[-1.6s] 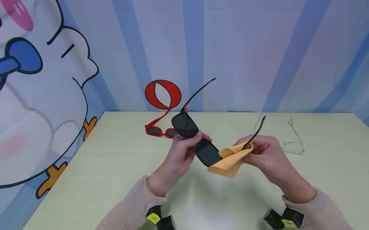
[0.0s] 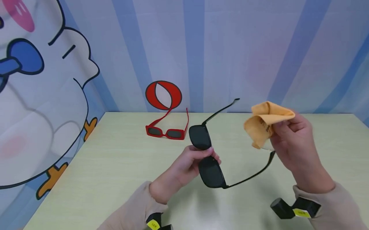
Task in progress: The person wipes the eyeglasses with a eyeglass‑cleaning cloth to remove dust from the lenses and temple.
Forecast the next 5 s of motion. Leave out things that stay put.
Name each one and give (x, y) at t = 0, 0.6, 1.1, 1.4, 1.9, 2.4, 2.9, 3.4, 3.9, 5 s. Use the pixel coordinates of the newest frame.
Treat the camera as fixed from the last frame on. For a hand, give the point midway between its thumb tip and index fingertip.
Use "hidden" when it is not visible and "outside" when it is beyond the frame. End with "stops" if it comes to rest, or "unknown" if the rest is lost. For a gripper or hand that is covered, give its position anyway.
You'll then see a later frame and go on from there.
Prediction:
black sunglasses: (208, 155) (230, 161) (232, 165) (233, 164) (231, 164) (228, 165) (227, 165) (200, 130) (213, 135) (219, 134)
orange cleaning cloth: (265, 121) (224, 134) (226, 137) (229, 135) (237, 130) (244, 125) (251, 121) (282, 109) (283, 112) (294, 113)
left hand: (210, 146) (233, 155) (233, 158) (233, 159) (229, 161) (226, 160) (226, 158) (201, 127) (208, 132) (213, 131)
right hand: (264, 114) (223, 126) (227, 127) (231, 126) (239, 121) (247, 116) (253, 113) (283, 102) (285, 105) (296, 107)

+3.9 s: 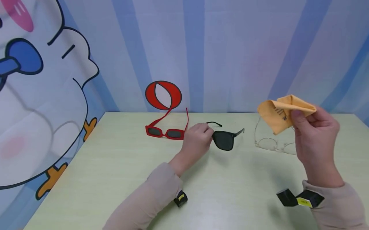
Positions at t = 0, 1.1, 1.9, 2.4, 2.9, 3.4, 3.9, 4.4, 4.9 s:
orange cleaning cloth: (284, 112) (295, 112) (305, 111) (306, 111) (309, 110) (317, 115) (287, 129) (258, 127) (248, 127)
clear wire-frame eyeglasses: (278, 146) (278, 146) (278, 146) (284, 148) (292, 149) (312, 144) hidden hidden hidden
left hand: (209, 132) (213, 131) (250, 140) (253, 150) (267, 152) (271, 134) (252, 131) (239, 128) (240, 130)
right hand: (285, 105) (297, 107) (306, 105) (307, 105) (310, 105) (318, 107) (279, 121) (253, 132) (244, 134)

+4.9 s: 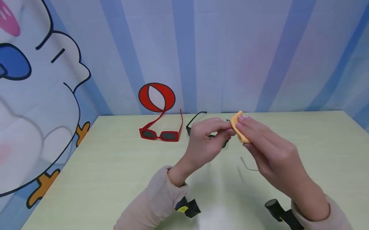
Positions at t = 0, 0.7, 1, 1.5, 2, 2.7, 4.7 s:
orange cleaning cloth: (239, 127) (245, 128) (239, 128) (235, 133) (241, 128) (235, 134) (255, 127)
clear wire-frame eyeglasses: (246, 143) (240, 135) (243, 142) (234, 135) (239, 142) (232, 133) (234, 119)
left hand: (232, 130) (221, 128) (228, 132) (218, 123) (223, 129) (216, 123) (233, 134)
right hand: (235, 133) (241, 133) (236, 134) (233, 139) (236, 134) (231, 141) (248, 127)

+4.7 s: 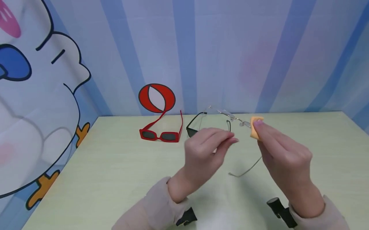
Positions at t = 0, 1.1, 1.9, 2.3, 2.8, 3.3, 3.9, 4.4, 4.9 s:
orange cleaning cloth: (256, 127) (234, 135) (232, 137) (231, 135) (234, 133) (229, 136) (229, 139) (245, 142) (248, 143)
clear wire-frame eyeglasses: (235, 119) (217, 118) (216, 118) (221, 120) (217, 119) (214, 119) (213, 117) (217, 117) (222, 123)
left hand: (234, 134) (220, 118) (218, 118) (220, 120) (215, 118) (212, 116) (209, 115) (211, 119) (216, 126)
right hand: (249, 127) (228, 143) (223, 148) (225, 144) (232, 138) (223, 145) (221, 150) (245, 124) unknown

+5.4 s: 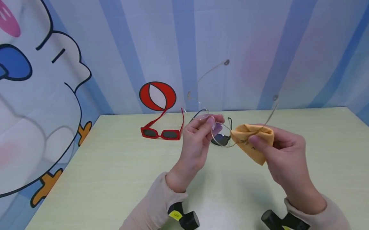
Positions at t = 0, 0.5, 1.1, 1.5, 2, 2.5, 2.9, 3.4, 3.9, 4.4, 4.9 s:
orange cleaning cloth: (253, 141) (247, 155) (228, 134) (225, 128) (231, 135) (227, 133) (230, 135) (229, 132) (228, 134) (231, 134) (224, 135)
clear wire-frame eyeglasses: (210, 121) (212, 130) (221, 145) (221, 149) (222, 151) (221, 152) (222, 152) (222, 151) (222, 152) (221, 150) (220, 153)
left hand: (213, 117) (219, 128) (228, 142) (227, 148) (226, 150) (225, 150) (226, 149) (227, 149) (227, 149) (225, 149) (225, 152)
right hand: (244, 131) (244, 151) (226, 136) (224, 131) (229, 137) (226, 134) (229, 135) (227, 134) (226, 133) (228, 135) (224, 137)

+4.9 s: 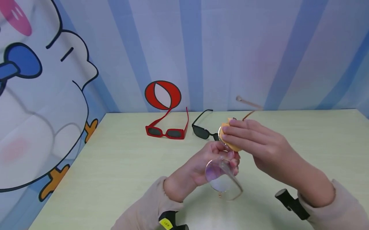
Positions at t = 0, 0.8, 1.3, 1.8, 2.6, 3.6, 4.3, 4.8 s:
orange cleaning cloth: (229, 135) (230, 133) (235, 147) (228, 163) (226, 160) (229, 156) (229, 151) (230, 162)
clear wire-frame eyeglasses: (225, 153) (223, 151) (222, 145) (220, 139) (216, 138) (220, 140) (218, 141) (216, 138)
left hand: (230, 152) (228, 150) (226, 145) (222, 139) (222, 134) stops
right hand: (230, 137) (228, 135) (234, 144) (225, 166) (221, 163) (220, 159) (221, 160) (224, 167)

